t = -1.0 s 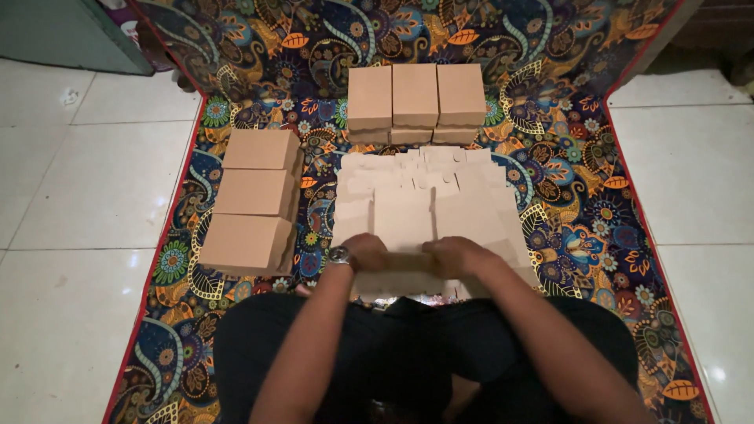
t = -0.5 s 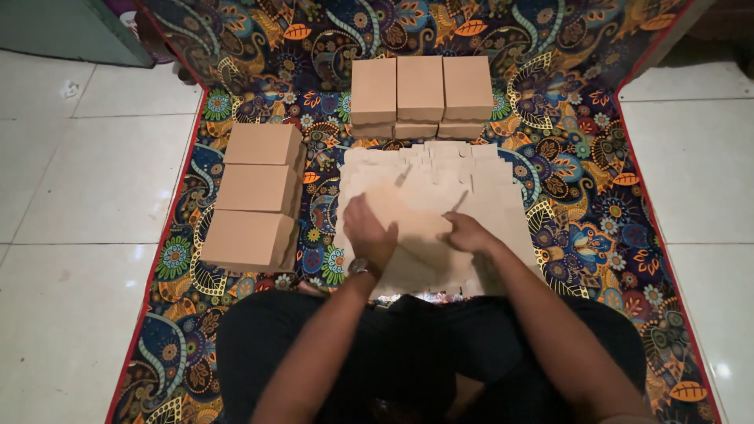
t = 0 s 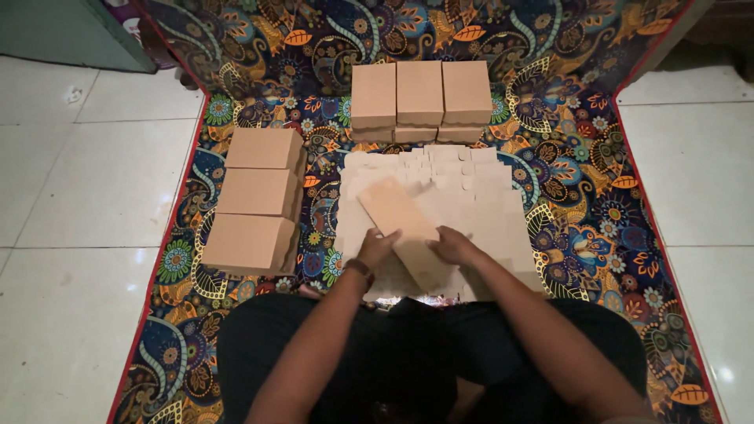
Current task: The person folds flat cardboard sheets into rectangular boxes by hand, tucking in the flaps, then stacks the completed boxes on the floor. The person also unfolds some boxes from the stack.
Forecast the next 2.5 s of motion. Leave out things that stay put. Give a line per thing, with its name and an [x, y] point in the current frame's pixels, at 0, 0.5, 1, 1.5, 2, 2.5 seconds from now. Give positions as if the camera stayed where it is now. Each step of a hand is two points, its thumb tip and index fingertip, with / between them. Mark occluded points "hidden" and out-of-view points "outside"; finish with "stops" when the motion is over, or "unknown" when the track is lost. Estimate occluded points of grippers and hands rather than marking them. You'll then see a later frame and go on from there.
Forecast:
flat brown cardboard box blank: [405, 233] [397, 219] [396, 226] [399, 236] stops
left hand: [402, 228]/[385, 229] [387, 210]/[376, 199] [388, 211]/[371, 210] [391, 236]/[381, 220] [403, 243]/[398, 217] [409, 256]/[389, 218]
right hand: [426, 245]/[431, 236] [416, 240]/[422, 238] [418, 254]/[412, 233] [429, 274]/[426, 235] [427, 271]/[428, 234] [443, 244]/[446, 227]

